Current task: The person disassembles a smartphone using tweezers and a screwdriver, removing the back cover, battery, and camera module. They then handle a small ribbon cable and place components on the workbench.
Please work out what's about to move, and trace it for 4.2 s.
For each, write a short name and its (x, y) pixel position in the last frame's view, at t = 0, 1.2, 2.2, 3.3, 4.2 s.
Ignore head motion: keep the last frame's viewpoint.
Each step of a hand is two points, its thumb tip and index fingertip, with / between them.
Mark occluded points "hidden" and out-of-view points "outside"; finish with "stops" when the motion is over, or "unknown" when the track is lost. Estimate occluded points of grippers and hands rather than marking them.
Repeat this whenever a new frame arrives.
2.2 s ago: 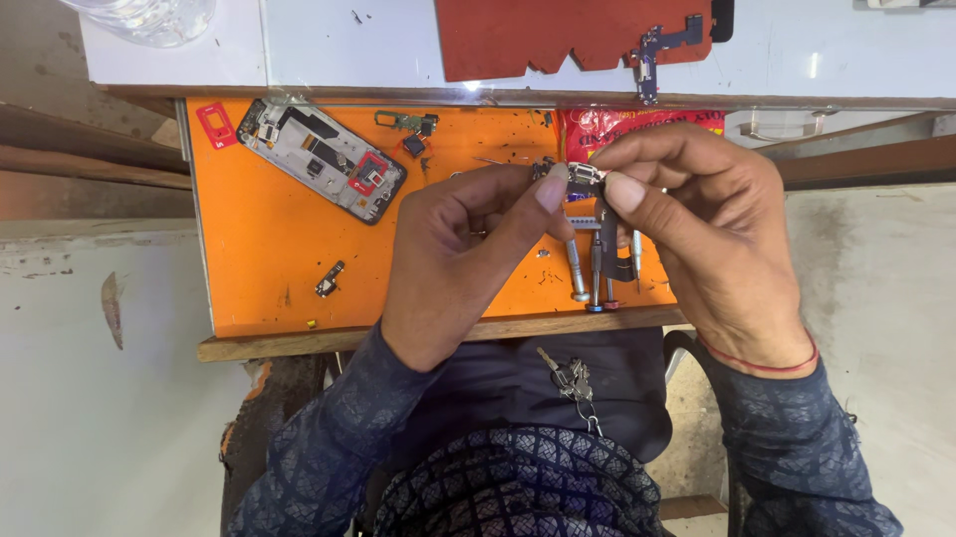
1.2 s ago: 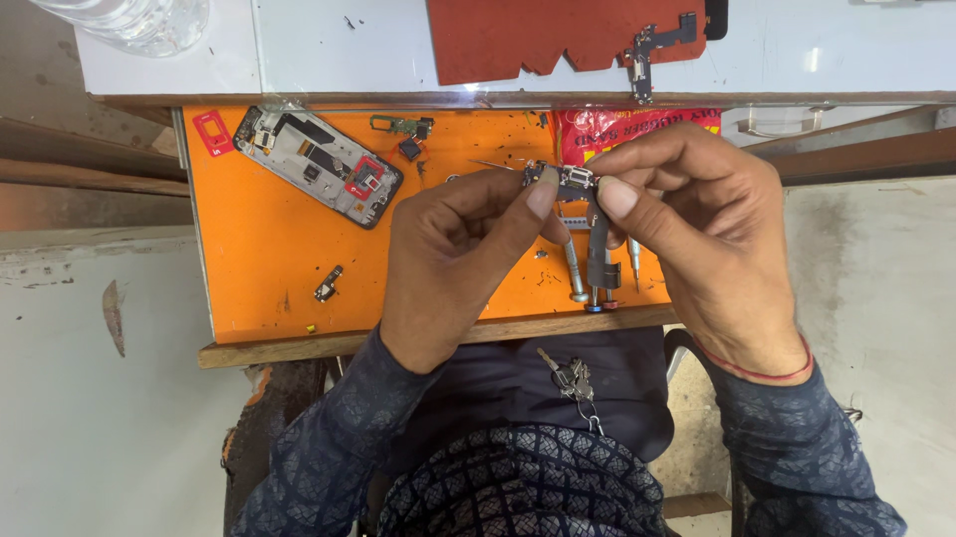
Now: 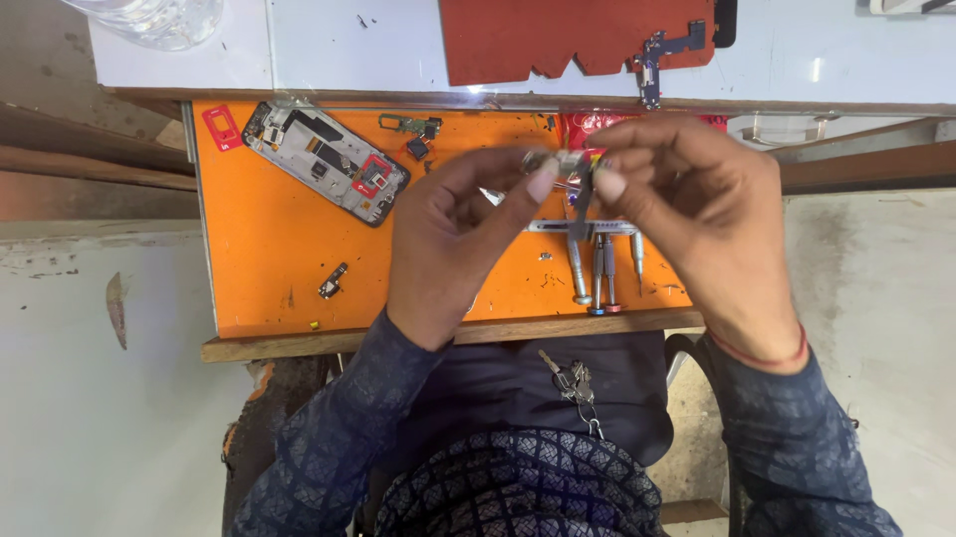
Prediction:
black charging port flex cable: (575, 176) (581, 49) stops
left hand: (540, 187)/(538, 165) (623, 344)/(633, 332) (633, 345)/(638, 341) (617, 337)/(576, 354) (560, 254)/(542, 281)
right hand: (609, 183)/(607, 143) (634, 382)/(565, 283) (549, 333)/(542, 268) (547, 344)/(542, 319) (672, 173)/(668, 154)

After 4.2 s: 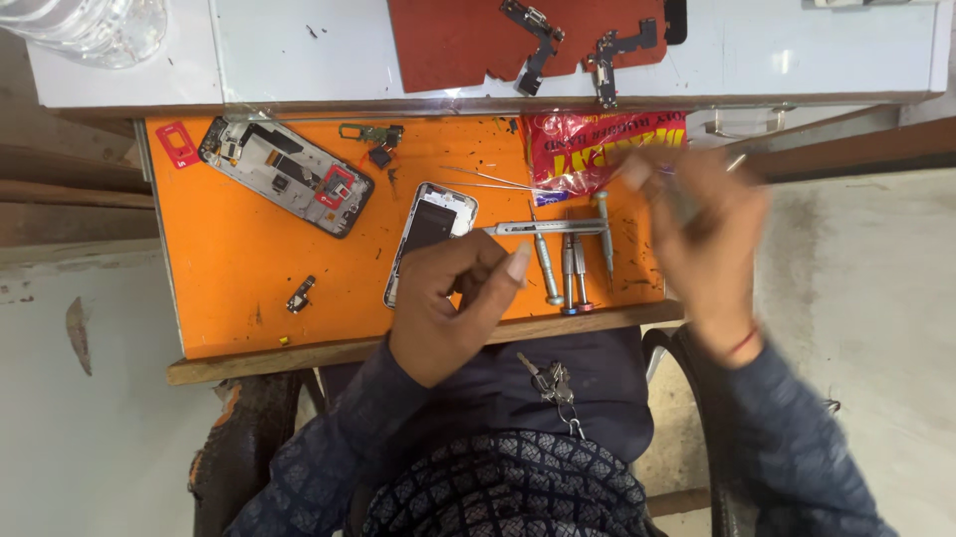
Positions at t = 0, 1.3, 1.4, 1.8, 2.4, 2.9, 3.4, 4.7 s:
black charging port flex cable: (614, 54) (619, 59) (615, 75) (540, 197) (492, 240) (474, 239) (459, 239) (464, 230)
left hand: (524, 260)/(508, 288) (445, 236)/(445, 219) (427, 230)/(427, 209) (441, 227)/(439, 207) (455, 239)/(454, 209) (436, 229)/(430, 210) (420, 220)/(414, 211) (424, 215)/(415, 207)
right hand: (632, 172)/(626, 153) (611, 86)/(613, 48) (630, 77)/(627, 56) (549, 211)/(556, 169) (500, 252)/(499, 219) (491, 260)/(493, 219) (491, 258)/(495, 220) (511, 239)/(510, 211)

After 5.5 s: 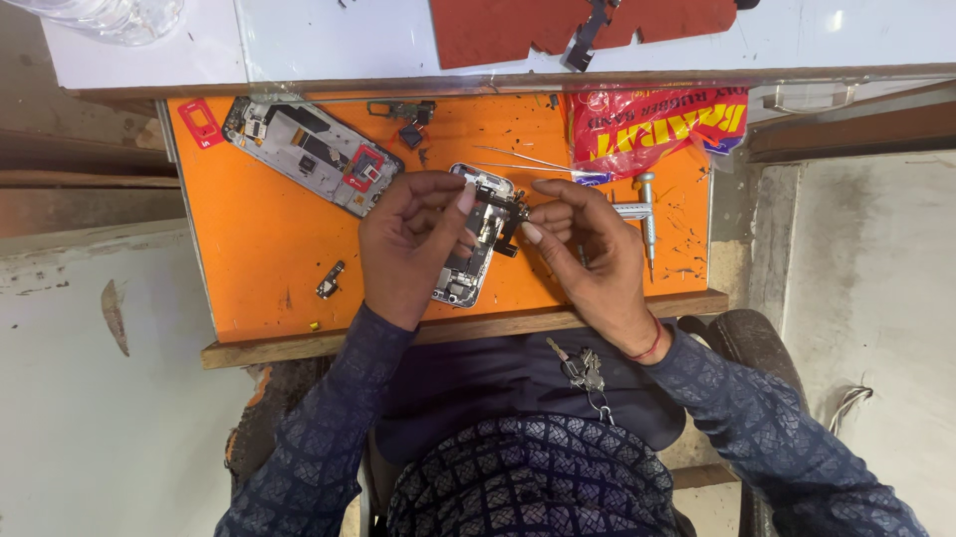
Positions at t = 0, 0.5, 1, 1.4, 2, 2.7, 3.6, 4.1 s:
black charging port flex cable: (593, 25) (593, 25) outside outside (555, 166) (514, 210) (527, 221) (565, 203)
black charging port flex cable: (503, 209) (484, 204) (484, 197) (479, 198) (491, 195) (482, 198) (493, 210) (484, 213)
left hand: (466, 201)/(461, 183) (462, 199)/(451, 177) (453, 195)/(444, 182) (450, 194)/(442, 186) (452, 196)/(450, 201) (467, 208)/(440, 168) (488, 229)/(470, 172) (474, 217)/(467, 179)
right hand: (531, 233)/(541, 183) (599, 141)/(613, 124) (582, 55)/(607, 44) (598, 43)/(612, 43) (604, 190)/(619, 190) (557, 231)/(569, 228) (545, 236)/(543, 219) (596, 208)/(605, 194)

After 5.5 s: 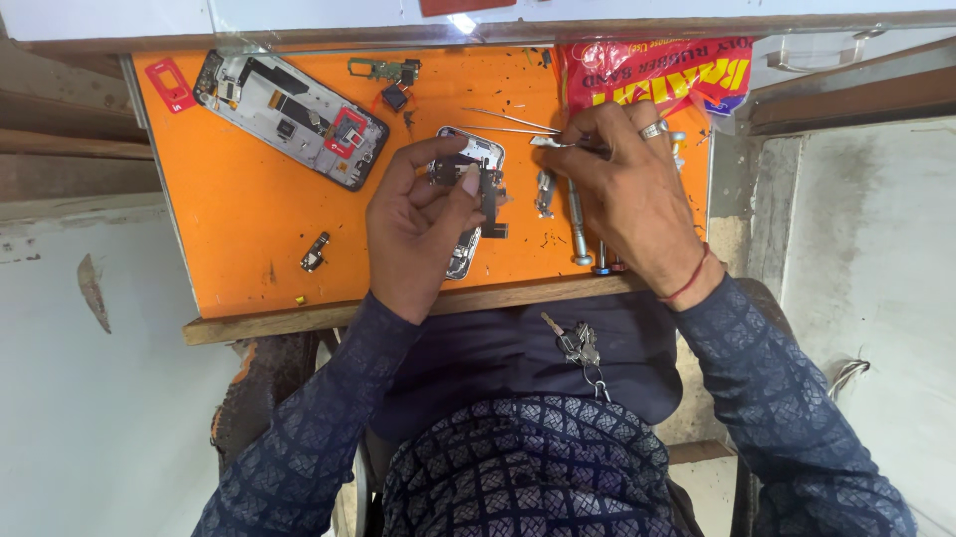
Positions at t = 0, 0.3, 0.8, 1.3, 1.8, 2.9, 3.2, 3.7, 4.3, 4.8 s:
black charging port flex cable: (547, 188) (547, 191) (525, 210) (533, 214) (534, 206) outside stops
black charging port flex cable: (478, 182) (480, 192) (500, 213) (505, 217) (502, 209) (496, 175) (481, 165) (477, 168) (480, 169) (484, 178)
silver utility knife: (556, 143) (621, 155) stops
left hand: (471, 181)/(460, 147) (467, 179)/(481, 163) (507, 205)/(515, 196) (506, 218)/(516, 199) (504, 209)/(510, 192) (432, 169)/(453, 142) (406, 163)/(451, 134) (413, 160)/(471, 141) (468, 190)/(465, 141) (478, 191)/(479, 156)
right hand: (586, 176)/(542, 154) (576, 171)/(569, 161) (563, 215)/(556, 194) (571, 243)/(549, 223) (553, 221)/(594, 162) (559, 171)/(558, 157) (507, 224)/(491, 199) (521, 203)/(507, 197) (576, 0)/outside (559, 173)/(559, 145)

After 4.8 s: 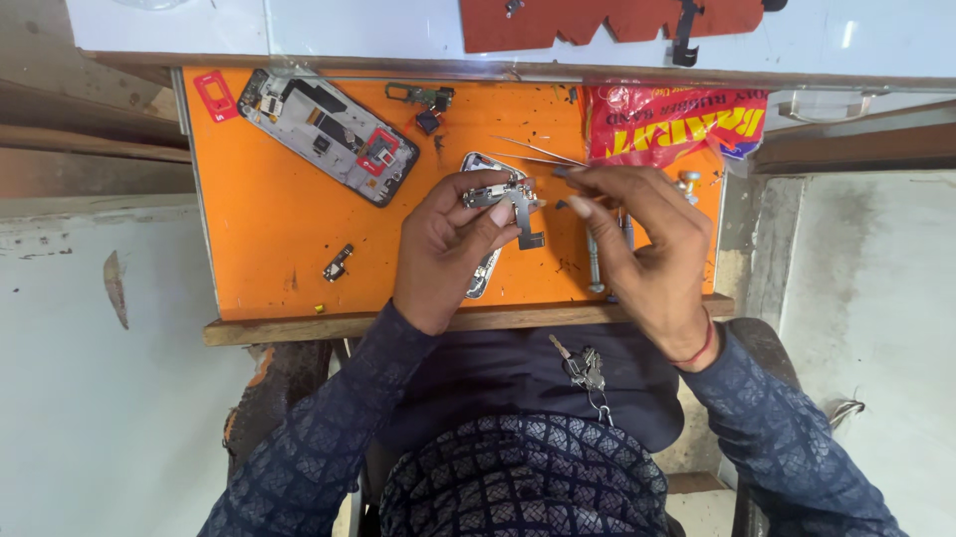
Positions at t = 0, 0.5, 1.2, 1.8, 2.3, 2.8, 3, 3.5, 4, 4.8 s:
black charging port flex cable: (509, 200) (521, 208) stops
left hand: (503, 212)/(505, 179) (514, 220)/(521, 182) (517, 221)/(518, 184) (516, 220)/(516, 188) (517, 223)/(517, 191) (519, 225)/(518, 190) (518, 226)/(517, 192) (521, 228)/(522, 195) (520, 229)/(517, 196) (520, 225)/(514, 194)
right hand: (583, 200)/(585, 175) (551, 222)/(557, 184) (547, 225)/(553, 199) (548, 230)/(563, 200) (554, 228)/(561, 201) (552, 232)/(562, 203) (550, 233)/(568, 203) (552, 230)/(569, 205) (553, 231)/(578, 197) (558, 231)/(582, 195)

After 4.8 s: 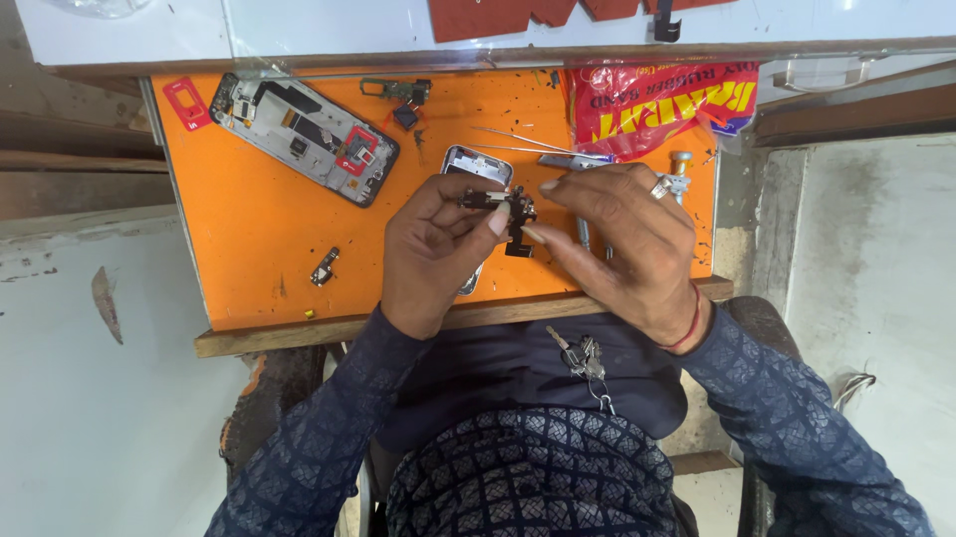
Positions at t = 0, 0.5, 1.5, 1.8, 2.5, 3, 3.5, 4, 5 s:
right hand: (537, 225)/(557, 186) (649, 111)/(661, 103) (531, 228)/(543, 199) (535, 227)/(542, 204) (545, 210)/(553, 203) (545, 210)/(555, 208) (541, 211)/(553, 209) (545, 203)/(552, 200) (540, 221)/(543, 207)

